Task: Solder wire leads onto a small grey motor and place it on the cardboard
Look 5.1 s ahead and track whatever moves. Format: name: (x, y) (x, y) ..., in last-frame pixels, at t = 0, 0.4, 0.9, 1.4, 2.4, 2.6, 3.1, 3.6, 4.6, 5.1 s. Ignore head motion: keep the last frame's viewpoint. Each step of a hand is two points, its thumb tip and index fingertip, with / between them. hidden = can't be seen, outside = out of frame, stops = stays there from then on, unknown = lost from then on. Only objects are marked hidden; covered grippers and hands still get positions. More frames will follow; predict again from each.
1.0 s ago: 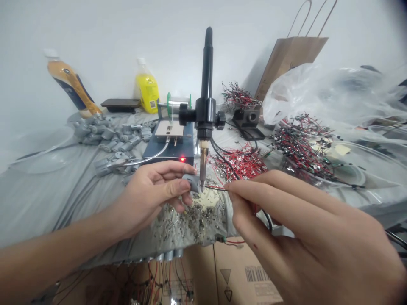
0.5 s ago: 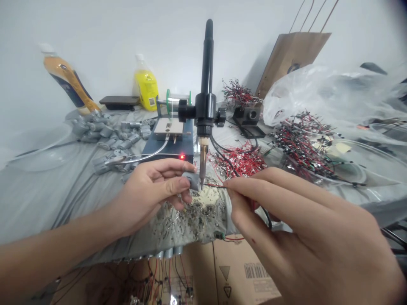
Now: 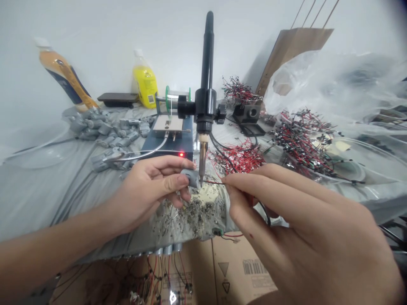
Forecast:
right hand: (244, 187)/(224, 189) (240, 188)/(223, 197) (232, 188)/(226, 202) (238, 190)/(233, 195) (239, 194)/(234, 210) (238, 195)/(236, 212) (240, 191)/(233, 209) (244, 194)/(237, 214) (236, 191)/(228, 204) (234, 192)/(225, 204)

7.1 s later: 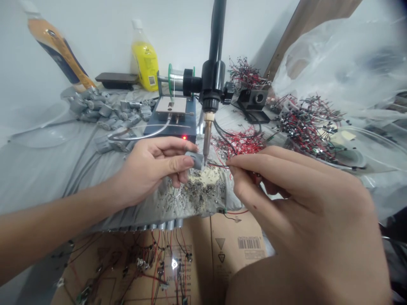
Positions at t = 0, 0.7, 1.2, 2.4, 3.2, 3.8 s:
small grey motor: (195, 160) (194, 159) (195, 158) (181, 230) (185, 290) (188, 227)
red and black wire lead with small circuit board: (227, 167) (227, 165) (228, 164) (221, 237) outside (193, 253)
left hand: (198, 161)/(196, 151) (199, 159)/(196, 149) (196, 160)/(195, 149) (182, 232)/(181, 213) outside/(160, 262) outside/(153, 301)
right hand: (238, 172)/(230, 182) (237, 169)/(229, 180) (243, 170)/(231, 181) (250, 242)/(230, 249) (199, 282)/(194, 289) (191, 245)/(195, 242)

